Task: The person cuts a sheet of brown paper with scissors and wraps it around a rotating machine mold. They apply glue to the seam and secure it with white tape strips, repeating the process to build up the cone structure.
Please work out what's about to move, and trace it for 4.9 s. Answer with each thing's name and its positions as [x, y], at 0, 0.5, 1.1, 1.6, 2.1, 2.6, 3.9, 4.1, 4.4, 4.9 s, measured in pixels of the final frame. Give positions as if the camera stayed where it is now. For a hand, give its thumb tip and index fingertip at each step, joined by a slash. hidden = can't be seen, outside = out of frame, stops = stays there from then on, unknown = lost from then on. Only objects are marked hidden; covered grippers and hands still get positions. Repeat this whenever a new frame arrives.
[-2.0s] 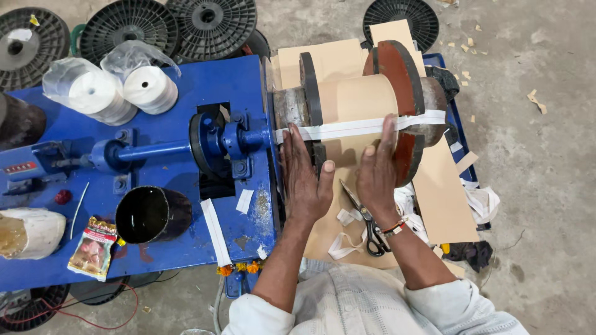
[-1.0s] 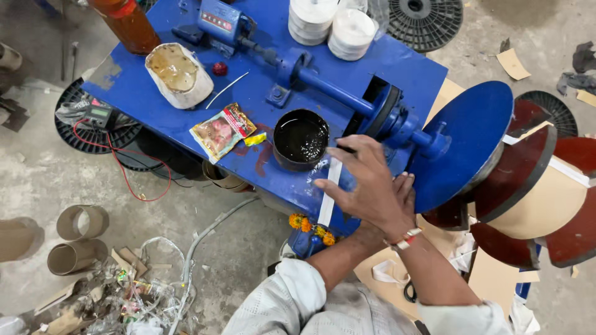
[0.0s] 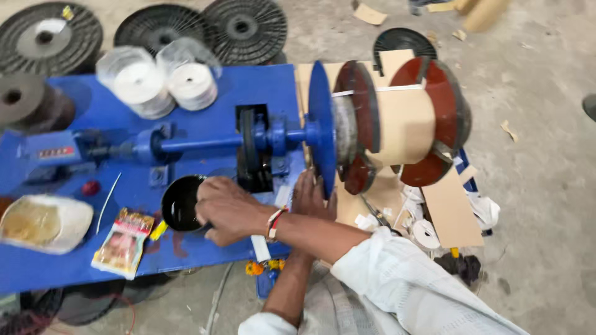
red-flanged mold wrapped in brown paper: [399, 126] [393, 126] [387, 127] [386, 128] [386, 128] [387, 129] [400, 126] [402, 126] [401, 128] [384, 132]
left hand: [338, 184]/[320, 170] [326, 195]/[319, 181] [324, 195]/[313, 182] [326, 194]/[316, 183] [327, 194]/[315, 184] [326, 196]/[315, 187] [331, 201]/[322, 181] [331, 202]/[323, 183] [330, 203]/[324, 183] [324, 201]/[310, 193]
right hand: [207, 239]/[203, 224] [384, 178]/[394, 155] [379, 160]/[384, 131] [389, 154]/[409, 128] [455, 148]/[467, 126] [442, 152]/[457, 126] [341, 164]/[349, 138] [340, 166]/[348, 143] [340, 168]/[341, 145] [416, 231]/[422, 219]

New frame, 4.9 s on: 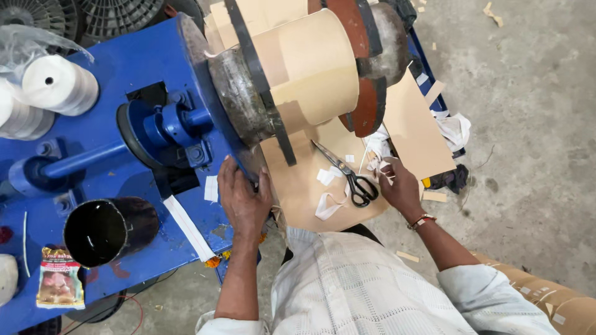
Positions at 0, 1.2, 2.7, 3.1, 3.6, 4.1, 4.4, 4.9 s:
white tape strip: [380, 167] [395, 129] [355, 111] [336, 83] [322, 75] [330, 74] [351, 134] [317, 204]
left hand: [261, 171]/[243, 168] [264, 185]/[245, 185] [278, 178]/[274, 145] [272, 142]/[242, 105] [259, 133]/[233, 102] [262, 140]/[237, 105] [266, 186]/[249, 167] [296, 210]/[315, 206]
right hand: [374, 170]/[379, 156] [404, 126]/[414, 110] [413, 88]/[436, 63] [393, 58]/[421, 34] [379, 55]/[405, 35] [389, 51]/[418, 34] [419, 117]/[442, 92] [353, 195]/[354, 171]

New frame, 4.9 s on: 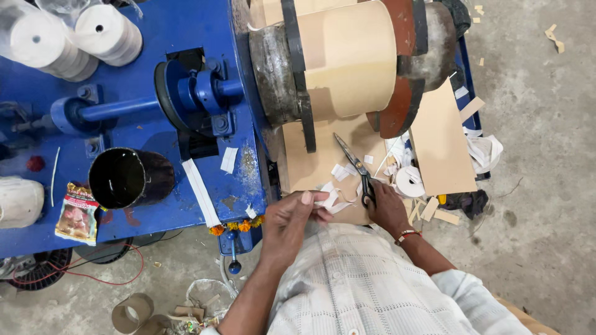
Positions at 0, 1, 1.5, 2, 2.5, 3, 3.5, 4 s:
black-handled scissors: [362, 174] [411, 223] [467, 219] [459, 185] [491, 142] [442, 172] [414, 210] [400, 210]
white tape strip: [328, 195] [347, 175] [376, 200] [360, 173] [359, 148] [345, 163] [222, 203] [190, 196]
left hand: [307, 197]/[326, 198] [334, 190]/[332, 165] [349, 225]/[357, 212] [341, 205]/[363, 202] [311, 179]/[335, 188] [306, 189]/[306, 200] [220, 215]/[224, 201] [193, 215]/[188, 206]
right hand: [365, 196]/[371, 172] [488, 270]/[396, 225] [527, 284]/[441, 219] [484, 214]/[440, 196] [497, 160]/[451, 172] [548, 215]/[436, 206] [437, 242]/[426, 213] [406, 240]/[405, 201]

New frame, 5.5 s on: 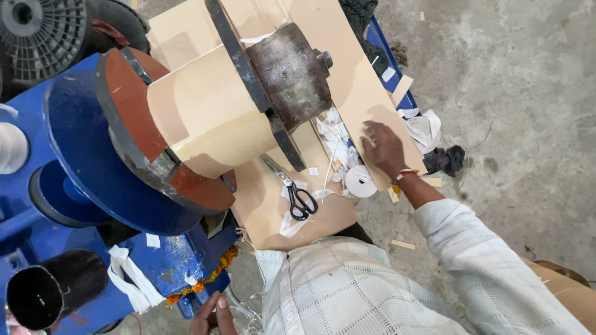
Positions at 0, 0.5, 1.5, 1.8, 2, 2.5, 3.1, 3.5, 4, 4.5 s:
white tape strip: hidden [326, 125] [277, 269] [256, 238] [243, 236] [216, 177] [210, 140] [225, 122] stops
left hand: [222, 296]/[219, 283] [230, 301]/[224, 297] [292, 229]/[296, 234] [251, 235]/[258, 232] [231, 243]/[238, 236] [171, 197]/[180, 190] [139, 177]/[147, 157] [159, 158]/[165, 136] [167, 164]/[154, 142] [165, 170]/[151, 148]
right hand: [360, 132]/[363, 114] [330, 122]/[327, 105] [333, 232]/[325, 205] [337, 169]/[332, 147] [332, 153]/[344, 122] [327, 93]/[356, 58] [303, 70]/[330, 44] [303, 66]/[331, 45] [304, 64]/[333, 46] [301, 73]/[329, 49]

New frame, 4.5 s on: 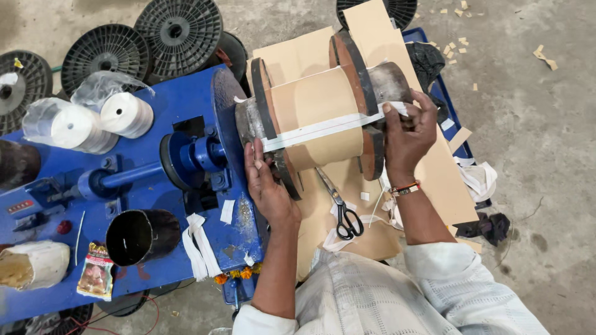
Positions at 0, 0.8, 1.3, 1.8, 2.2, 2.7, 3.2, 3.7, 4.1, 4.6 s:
red-flanged mold wrapped in brown paper: [317, 119] [317, 119] [317, 119] [317, 119] [320, 116] [322, 118] [324, 115] [317, 117] [313, 121] [298, 122]
white tape strip: [331, 127] [314, 131] [316, 130] [299, 150] [299, 150] [299, 150] hidden hidden hidden hidden
left hand: [259, 161]/[250, 143] [300, 173]/[264, 142] [302, 165]/[257, 141] [276, 203]/[247, 185] [278, 195]/[265, 182] [277, 194]/[265, 180] [280, 195]/[267, 179] [288, 196]/[271, 177] [296, 195]/[276, 176] [283, 190]/[271, 180]
right hand: [386, 106]/[414, 91] [322, 170]/[331, 133] [340, 145]/[363, 113] [378, 145]/[405, 124] [377, 107]/[414, 82] [366, 55]/[390, 17] [383, 66]/[395, 29] [390, 141]/[424, 128] [206, 246]/[194, 217] [156, 268]/[144, 235]

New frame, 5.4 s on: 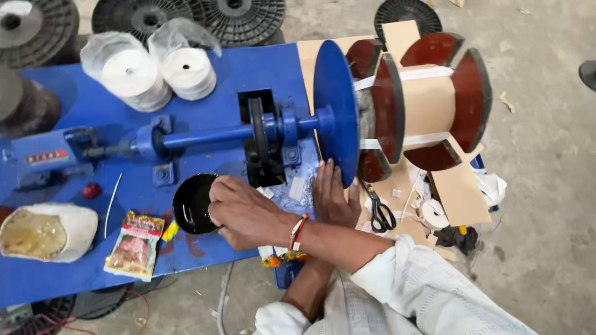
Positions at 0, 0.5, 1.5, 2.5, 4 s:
red-flanged mold wrapped in brown paper: [422, 107] [416, 109] [410, 107] [416, 103] [402, 137]
left hand: [353, 182]/[338, 165] [343, 182]/[331, 166] [337, 183]/[324, 168] [342, 181]/[330, 166] [280, 276]/[276, 271]
right hand: [220, 231]/[221, 224] [401, 144]/[409, 124] [391, 139]/[398, 106] [390, 132]/[397, 95] [265, 223]/[266, 195]

